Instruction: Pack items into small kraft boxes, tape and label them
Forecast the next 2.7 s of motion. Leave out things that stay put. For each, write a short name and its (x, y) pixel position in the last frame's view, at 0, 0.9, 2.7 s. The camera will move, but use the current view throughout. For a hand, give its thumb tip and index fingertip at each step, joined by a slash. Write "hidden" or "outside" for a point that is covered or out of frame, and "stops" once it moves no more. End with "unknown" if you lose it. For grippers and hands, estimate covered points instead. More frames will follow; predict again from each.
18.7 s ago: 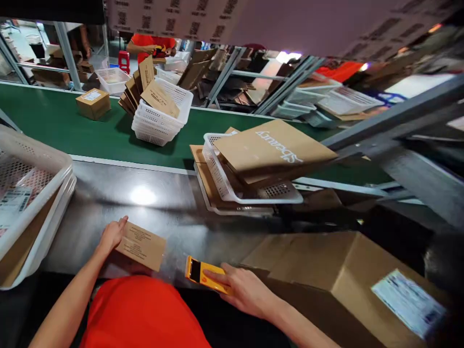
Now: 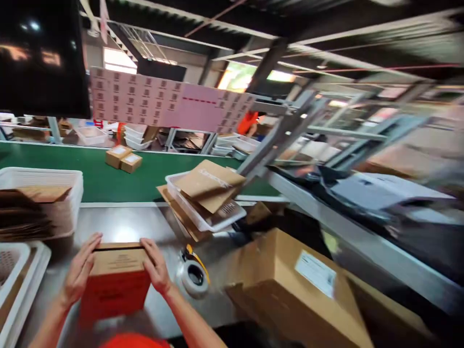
yellow tape dispenser with clear tape: (194, 273) hidden (133, 279)
small printed kraft box: (116, 278) (127, 283) (34, 337)
left hand: (97, 261)/(105, 246) (108, 287)/(112, 271) (88, 265)/(89, 274)

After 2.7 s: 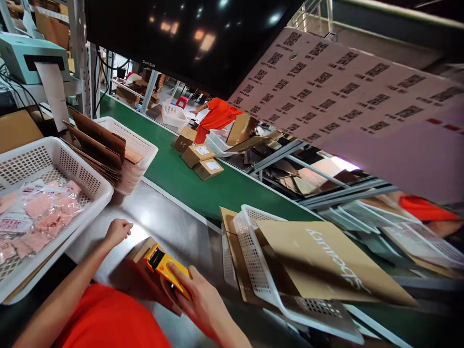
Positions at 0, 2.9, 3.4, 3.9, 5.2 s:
yellow tape dispenser with clear tape: (168, 272) hidden hidden (228, 313) (228, 313)
pink printed leaflet: (13, 224) (13, 224) (32, 191) (146, 268) hidden
bunch of pink packets: (49, 208) (49, 208) hidden hidden (143, 228)
right hand: (179, 289)/(167, 263) (105, 205)/(108, 202) (39, 164)/(40, 164) (158, 245)/(154, 252) (154, 241)/(146, 239)

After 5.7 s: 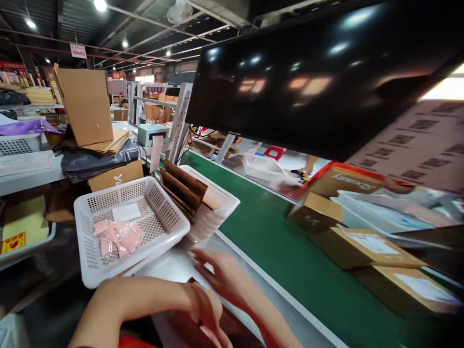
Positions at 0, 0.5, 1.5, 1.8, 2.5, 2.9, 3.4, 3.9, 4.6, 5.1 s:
small printed kraft box: (214, 321) (214, 321) (214, 321) (231, 334) (227, 332) (238, 340) outside outside outside outside
bunch of pink packets: (204, 312) (195, 326) (195, 326) (195, 326) (195, 326) hidden hidden hidden hidden hidden
bunch of pink packets: (119, 237) (113, 241) (221, 335) (215, 327) (218, 336) hidden hidden hidden hidden hidden

